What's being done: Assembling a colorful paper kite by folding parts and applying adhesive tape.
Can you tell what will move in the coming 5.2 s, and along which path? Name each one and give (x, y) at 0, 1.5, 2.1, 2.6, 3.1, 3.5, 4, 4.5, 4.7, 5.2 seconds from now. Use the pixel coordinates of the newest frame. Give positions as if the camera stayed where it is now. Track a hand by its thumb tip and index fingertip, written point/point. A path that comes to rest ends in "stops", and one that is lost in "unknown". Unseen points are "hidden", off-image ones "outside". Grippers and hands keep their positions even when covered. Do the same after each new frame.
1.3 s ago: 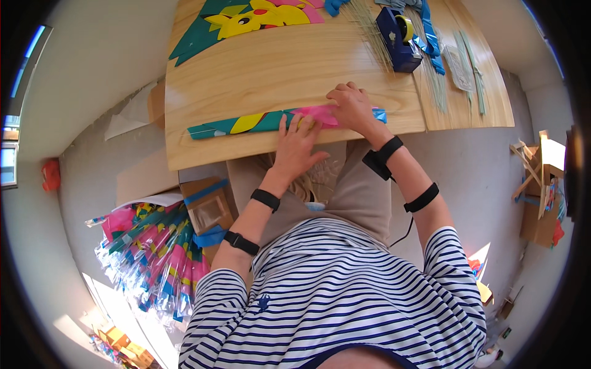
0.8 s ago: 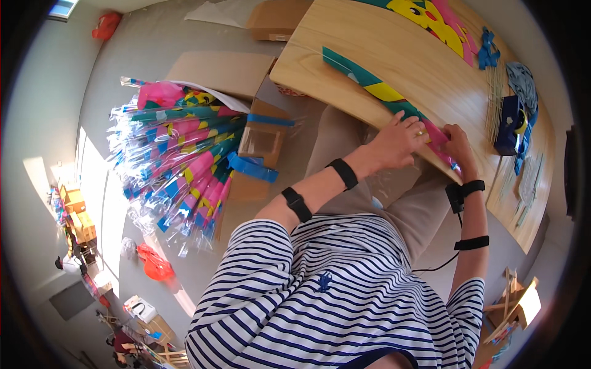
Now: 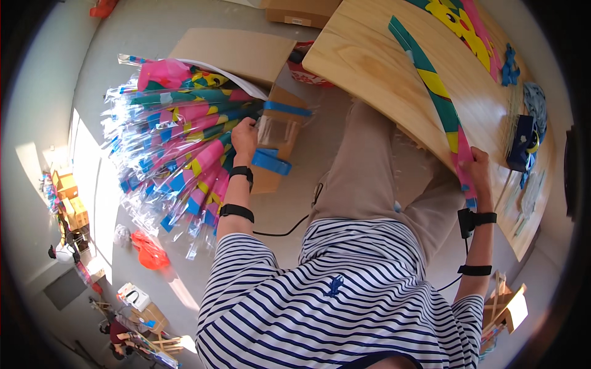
rolled teal, yellow and pink kite: (443, 105) (521, 173) (517, 124) (473, 101) (476, 110) (461, 221) (433, 240) stops
clear plastic sleeve: hidden (417, 165) (448, 55) (435, 90) (428, 170) (432, 171) (435, 170) stops
left hand: (254, 127)/(254, 123) (362, 110)/(388, 116) outside (427, 37)/(415, 29) (449, 139)/(446, 133) (451, 135)/(450, 128) (456, 135)/(455, 128) (457, 135)/(454, 130) (459, 138)/(456, 133) (455, 135)/(453, 129)
right hand: (462, 163)/(464, 159) (481, 251)/(483, 226) (489, 209)/(490, 193) (465, 152)/(462, 144) (469, 169)/(466, 157) (445, 278)/(446, 269) (423, 295)/(424, 289) stops

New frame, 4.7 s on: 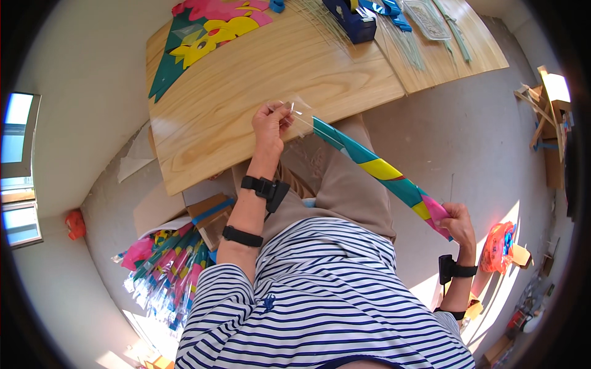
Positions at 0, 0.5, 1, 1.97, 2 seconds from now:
rolled teal, yellow and pink kite: (388, 177) (388, 177) (377, 178) (368, 173) (368, 173)
left hand: (288, 104)/(281, 106) (284, 106)/(277, 107) (283, 107)/(286, 105) (290, 112)/(301, 108) (291, 112)/(301, 108)
right hand: (438, 224)/(441, 220) (436, 225)/(437, 221) (422, 228)/(420, 219) (412, 223)/(408, 214) (412, 223)/(407, 214)

